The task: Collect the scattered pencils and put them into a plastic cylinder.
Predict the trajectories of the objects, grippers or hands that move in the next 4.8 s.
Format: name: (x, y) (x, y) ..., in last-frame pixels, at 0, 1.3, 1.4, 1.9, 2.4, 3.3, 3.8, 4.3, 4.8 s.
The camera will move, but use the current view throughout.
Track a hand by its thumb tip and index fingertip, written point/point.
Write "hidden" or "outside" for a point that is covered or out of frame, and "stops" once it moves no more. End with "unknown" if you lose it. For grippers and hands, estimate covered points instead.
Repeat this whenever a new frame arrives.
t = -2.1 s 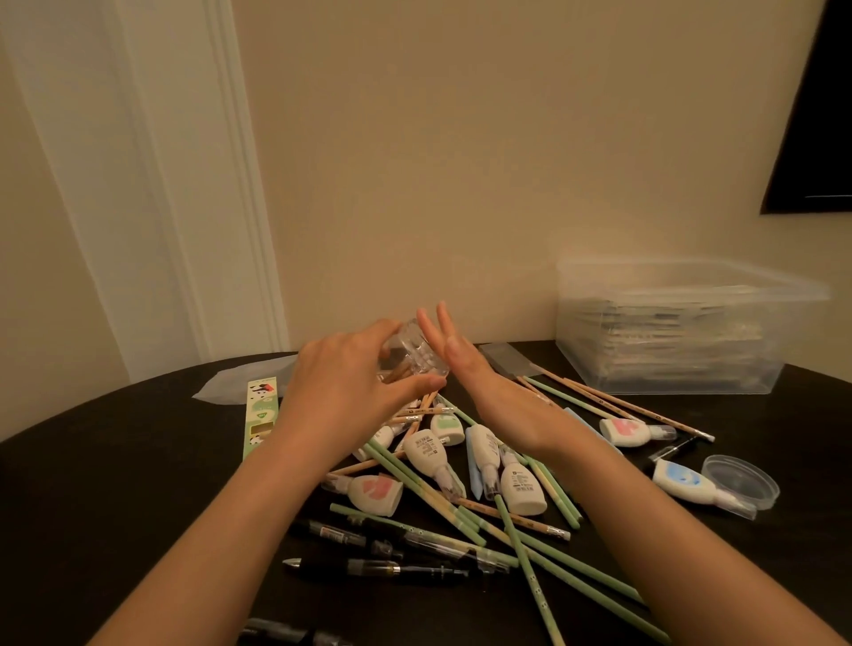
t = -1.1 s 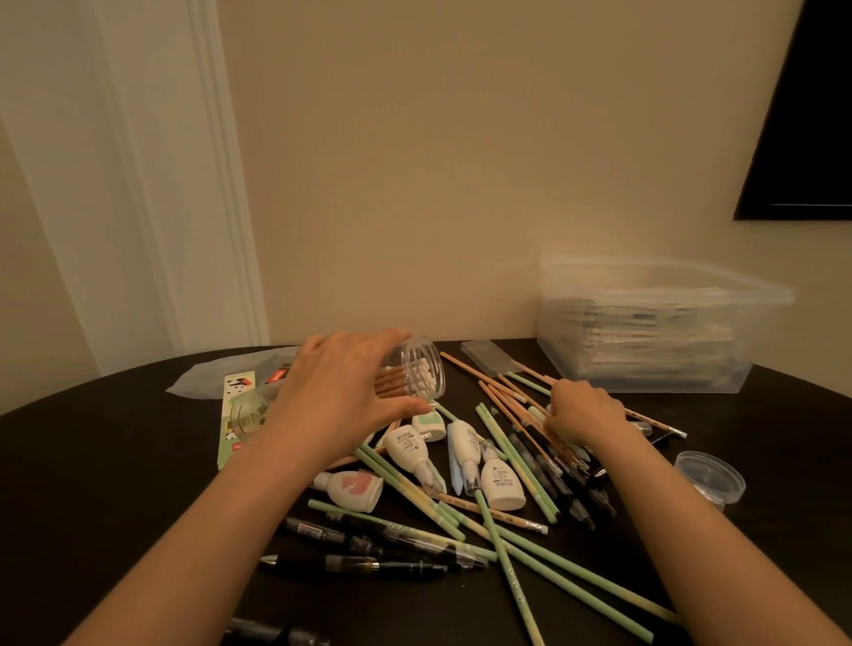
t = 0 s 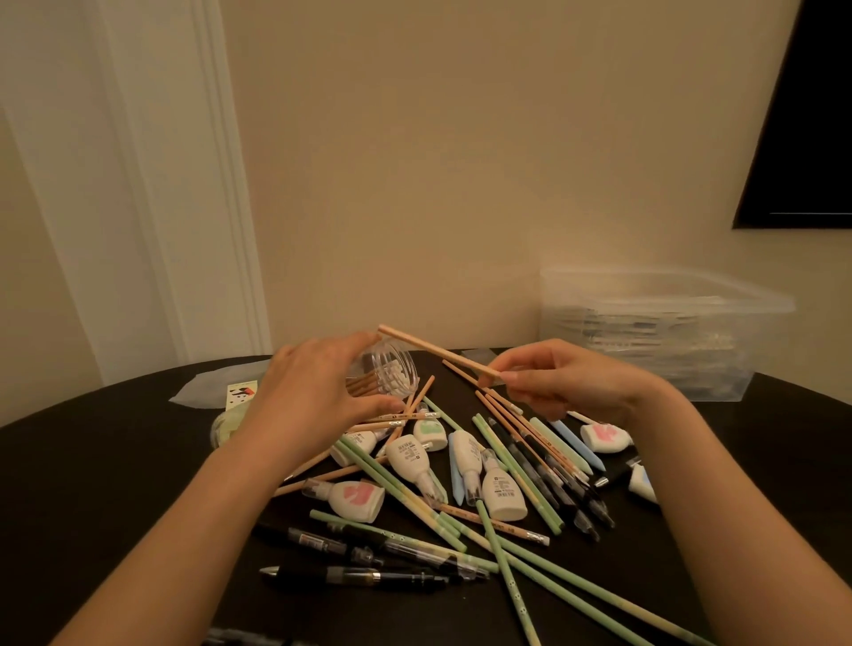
clear plastic cylinder: (333, 390) (337, 395) (336, 395) (337, 397) (349, 400) (350, 404) (348, 401) (314, 395) (319, 400)
wooden pencil: (459, 358) (395, 370) (391, 373) (385, 382) hidden hidden hidden hidden hidden
pair of wooden pencils: (532, 430) (532, 430) (532, 430) (532, 430) (532, 430) (525, 437) (543, 398) (479, 364) (463, 392)
left hand: (411, 393)/(387, 313) (419, 400)/(396, 324) (422, 401)/(398, 326) (427, 406)/(404, 327) (441, 413)/(427, 327) (438, 416)/(424, 333) (433, 411)/(418, 328) (395, 393)/(376, 314) (407, 404)/(394, 326)
right hand: (498, 381)/(477, 392) (431, 355)/(418, 351) (429, 359)/(415, 349) (426, 365)/(413, 364) (533, 422)/(526, 421) (513, 446)/(534, 439) (533, 404)/(534, 413) (473, 390)/(499, 407) (465, 413)/(462, 413)

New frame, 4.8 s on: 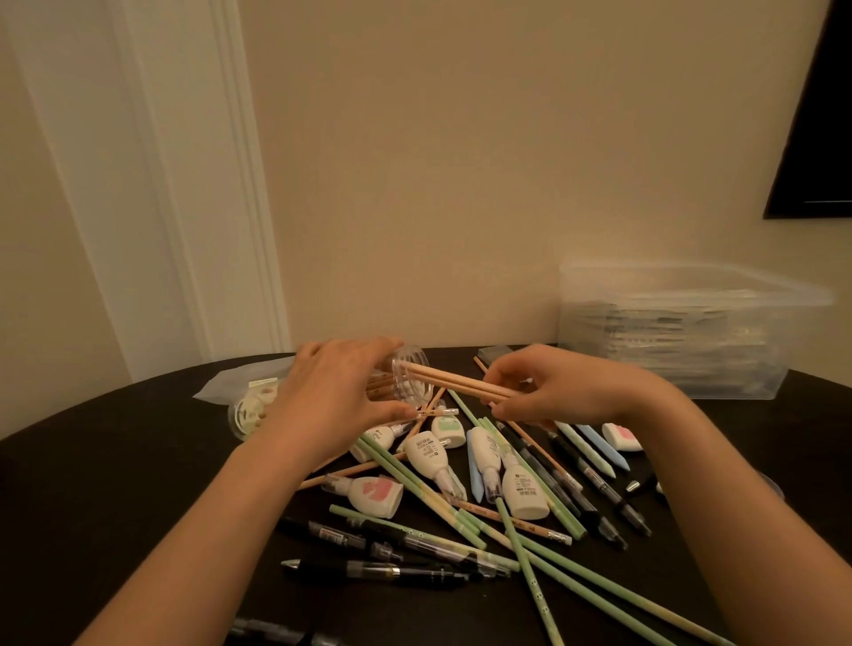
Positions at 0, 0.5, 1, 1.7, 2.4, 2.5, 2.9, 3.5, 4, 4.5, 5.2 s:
clear plastic cylinder: (338, 396) (352, 404) (376, 373) (367, 368) (355, 378) (353, 380) (352, 384) (327, 369) (332, 375) (289, 400) (317, 401)
pair of wooden pencils: (482, 388) (432, 390) (409, 366) (383, 365) hidden hidden hidden hidden hidden hidden hidden
pair of wooden pencils: (530, 441) (530, 441) (530, 441) (523, 434) (519, 430) (519, 433) (519, 428) (501, 391) (507, 388) (476, 352) (480, 359)
left hand: (425, 400)/(411, 321) (439, 414)/(431, 334) (445, 385)/(423, 311) (433, 374)/(406, 305) (435, 387)/(410, 303) (433, 385)/(409, 304) (434, 388)/(410, 307) (412, 366)/(387, 287) (415, 371)/(392, 293) (405, 378)/(375, 308) (420, 407)/(403, 329)
right hand: (484, 409)/(481, 409) (461, 366)/(446, 372) (442, 344)/(430, 330) (441, 343)/(406, 353) (519, 433)/(531, 431) (519, 435)/(533, 427) (515, 432)/(525, 414) (498, 396)/(505, 386) (513, 400)/(514, 397) (497, 336)/(506, 368) (497, 342)/(503, 377)

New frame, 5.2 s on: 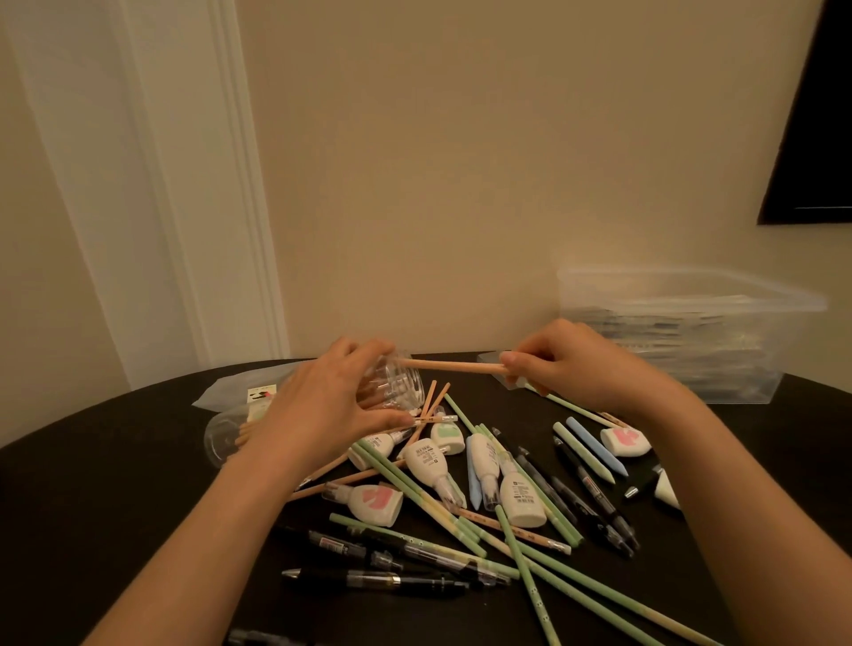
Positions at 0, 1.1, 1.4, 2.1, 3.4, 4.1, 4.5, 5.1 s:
clear plastic cylinder: (317, 410) (353, 411) (365, 386) (372, 416) (324, 401) (287, 394) (322, 403) (329, 419)
pair of wooden pencils: (479, 368) (430, 389) (405, 357) hidden hidden hidden hidden hidden
pair of wooden pencils: (629, 417) (629, 417) (629, 417) (629, 417) (525, 318) (466, 358) (449, 385) (418, 405)
left hand: (420, 415)/(402, 337) (448, 437)/(437, 350) (439, 397)/(411, 320) (477, 423)/(445, 338) (428, 395)/(398, 317) (388, 377)/(361, 308) (432, 422)/(423, 336) (437, 438)/(431, 355)
right hand: (495, 350)/(502, 385) (450, 365)/(463, 361) (464, 326)/(457, 308) (529, 360)/(517, 365) (526, 323)/(518, 333) (476, 365)/(479, 383) (465, 395)/(466, 414) (453, 385)/(440, 389)

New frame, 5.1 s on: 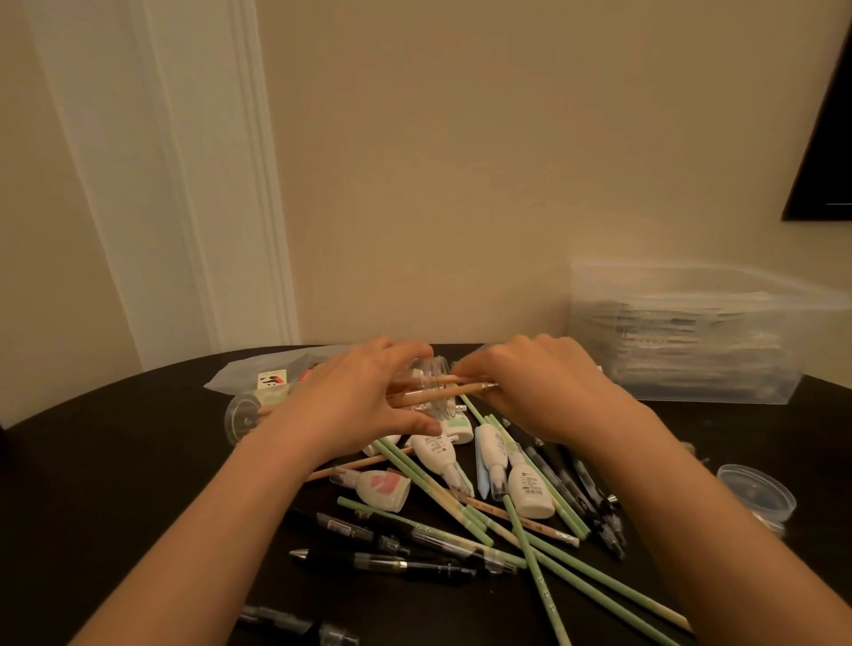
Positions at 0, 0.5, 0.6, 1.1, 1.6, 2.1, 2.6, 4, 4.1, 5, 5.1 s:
clear plastic cylinder: (339, 402) (340, 406) (340, 405) (378, 371) (376, 361) (351, 407) (296, 468) (257, 473) (251, 470) (264, 468) (264, 469)
pair of wooden pencils: (429, 390) (419, 392) (416, 392) (392, 367) hidden hidden hidden hidden hidden hidden hidden
wooden pencil: (516, 519) (516, 519) (516, 519) (516, 519) (516, 519) (515, 519) (488, 468) (463, 405) (454, 431) (396, 450) (367, 448)
left hand: (447, 424)/(442, 342) (443, 426)/(438, 341) (444, 425)/(439, 341) (450, 378)/(435, 309) (443, 367)/(416, 297) (465, 417)/(436, 322) (408, 491)/(382, 397) (370, 481)/(352, 391) (366, 478)/(346, 390) (369, 493)/(363, 397) (371, 489)/(362, 393)
right hand: (464, 373)/(451, 376) (470, 363)/(451, 366) (453, 369)/(446, 364) (434, 325)/(420, 299) (444, 319)/(430, 290) (494, 503)/(491, 506) (506, 466)/(492, 436) (503, 411)/(488, 410) (497, 428)/(484, 424) (429, 437)/(408, 426) (413, 436)/(404, 410)

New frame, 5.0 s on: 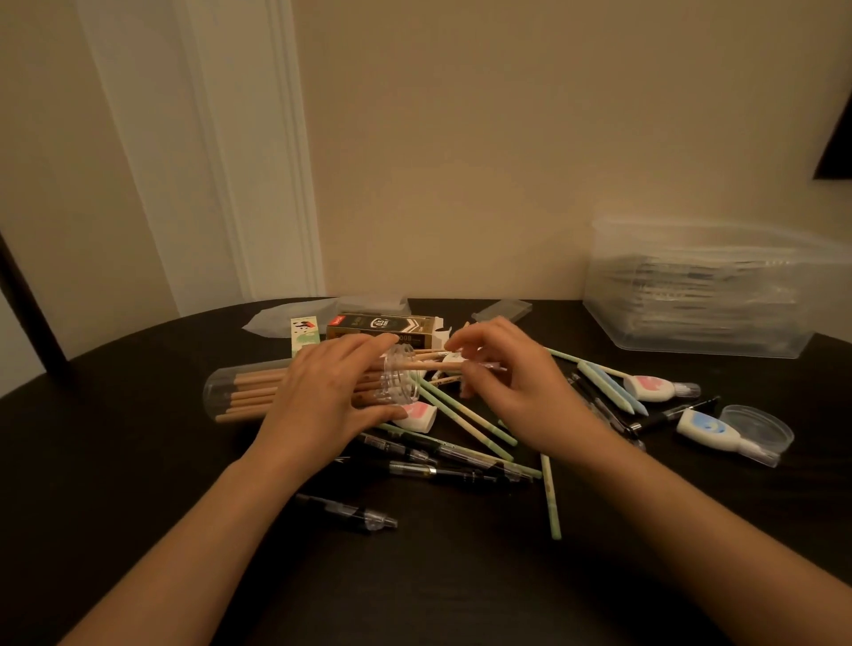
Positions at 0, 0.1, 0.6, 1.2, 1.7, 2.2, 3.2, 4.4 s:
clear plastic cylinder: (311, 386) (313, 387) (299, 384) (285, 375) (269, 375) (271, 380) (298, 377) (285, 383)
wooden pencil: (433, 365) (407, 362) (349, 368) hidden hidden hidden hidden hidden
pair of wooden pencils: (427, 354) (427, 354) (427, 354) (427, 354) (412, 349) (461, 321) (413, 372) (356, 372)
left hand: (404, 412)/(398, 330) (405, 408)/(397, 325) (398, 398)/(383, 317) (387, 398)/(375, 316) (376, 380)/(359, 298) (369, 388)/(352, 310) (387, 413)/(385, 335) (386, 388)/(367, 313)
right hand: (459, 362)/(442, 350) (445, 360)/(438, 336) (397, 359)/(378, 362) (437, 332)/(428, 332) (447, 355)/(437, 344) (479, 327)/(482, 353) (437, 357)/(438, 397) (395, 368)/(378, 337)

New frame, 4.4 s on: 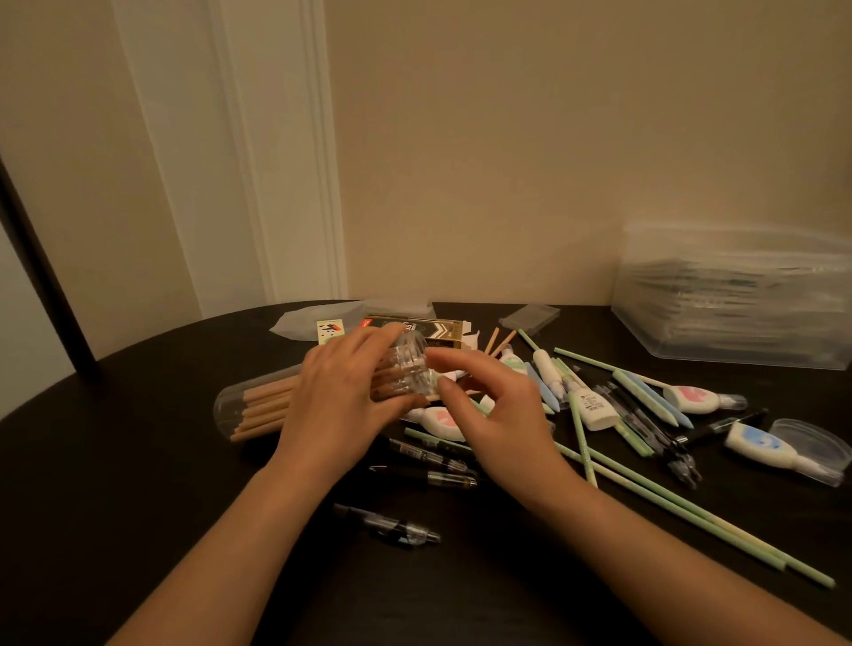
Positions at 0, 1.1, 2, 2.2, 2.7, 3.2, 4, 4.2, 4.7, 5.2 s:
clear plastic cylinder: (322, 389) (324, 367) (337, 375) (339, 377) (342, 381) (318, 374) (326, 379) (349, 388) (351, 396) (349, 397)
pair of wooden pencils: (494, 349) (476, 365) (458, 334) (478, 344) (513, 381) (440, 364) (514, 304) (543, 292) (554, 320) (564, 332)
left hand: (425, 395)/(405, 318) (411, 398)/(396, 324) (423, 407)/(410, 333) (423, 411)/(410, 336) (426, 414)/(417, 337) (408, 388)/(389, 310) (420, 390)/(400, 308) (450, 402)/(432, 312) (460, 412)/(438, 320) (455, 424)/(431, 334)
right hand: (437, 376)/(421, 343) (495, 363)/(471, 355) (513, 343)/(495, 336) (521, 334)/(500, 326) (548, 390)/(545, 373) (435, 372)/(446, 371) (500, 316)/(516, 339) (518, 273)/(512, 308) (553, 292)/(525, 312) (561, 305)/(532, 318)

